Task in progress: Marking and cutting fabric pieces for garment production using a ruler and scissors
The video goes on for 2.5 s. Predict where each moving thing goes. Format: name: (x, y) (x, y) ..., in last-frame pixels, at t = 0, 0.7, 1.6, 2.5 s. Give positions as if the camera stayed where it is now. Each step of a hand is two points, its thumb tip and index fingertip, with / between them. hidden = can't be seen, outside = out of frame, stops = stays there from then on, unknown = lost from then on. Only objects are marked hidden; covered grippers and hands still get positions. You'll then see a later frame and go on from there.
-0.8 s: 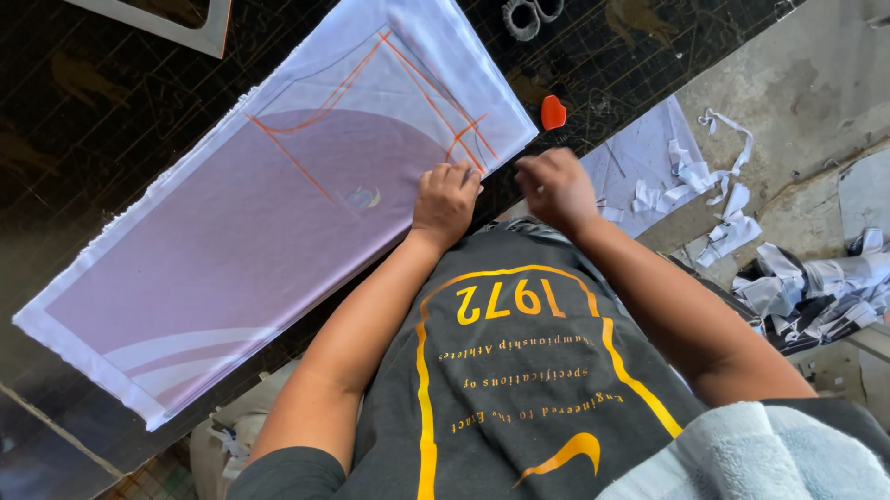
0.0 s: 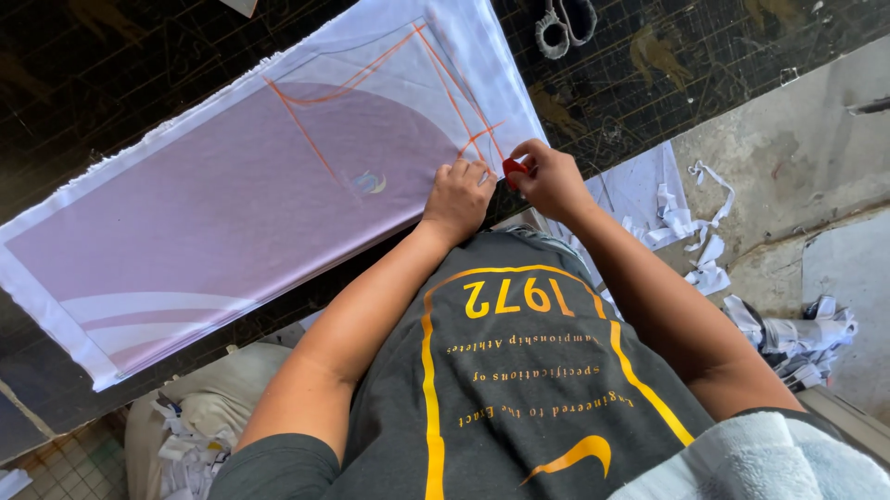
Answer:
red tailor's chalk: (515, 171) (508, 170) (497, 147) hidden
fabric scissors: (562, 19) (562, 19) (562, 19) outside
right hand: (510, 179)/(515, 158) (504, 178)/(500, 157) (499, 154)/(494, 136) (548, 34)/(559, 10)

